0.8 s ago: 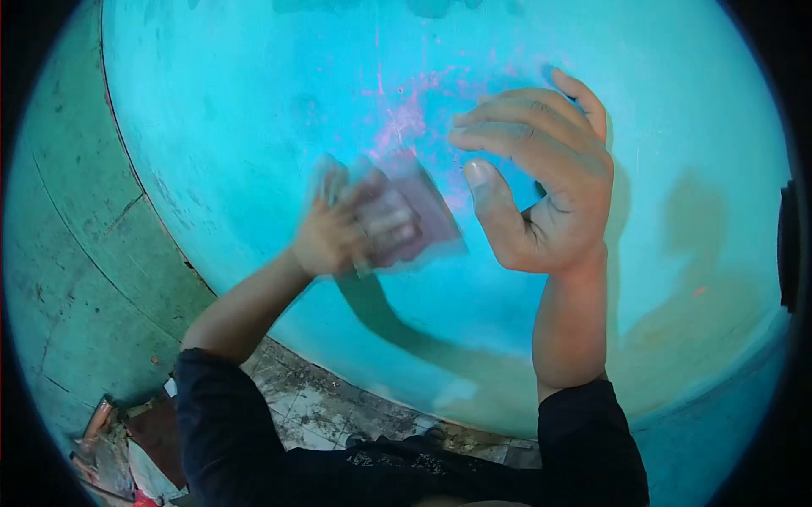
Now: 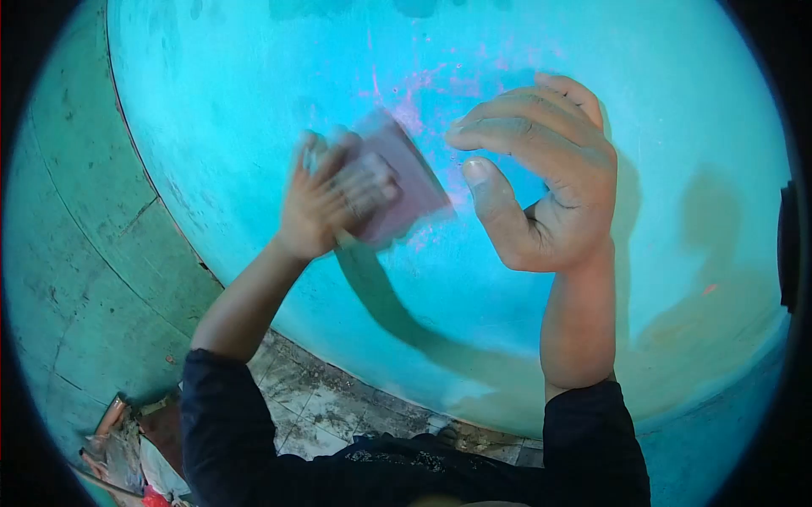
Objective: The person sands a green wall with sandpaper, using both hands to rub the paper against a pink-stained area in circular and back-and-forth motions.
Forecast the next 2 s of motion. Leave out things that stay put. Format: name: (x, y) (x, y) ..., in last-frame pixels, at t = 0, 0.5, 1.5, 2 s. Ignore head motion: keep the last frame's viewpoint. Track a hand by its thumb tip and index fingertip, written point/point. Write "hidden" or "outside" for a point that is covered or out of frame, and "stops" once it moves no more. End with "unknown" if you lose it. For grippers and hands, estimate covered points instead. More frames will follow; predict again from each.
maroon sandpaper sheet: (388, 181) (413, 253) (413, 237) (376, 166)
left hand: (367, 205)/(390, 185) (383, 263)/(416, 258) (381, 245)/(410, 235) (359, 193)/(373, 166)
right hand: (485, 160)/(469, 145) (464, 163)/(450, 155) (460, 161)/(454, 153) (466, 159)/(454, 145)

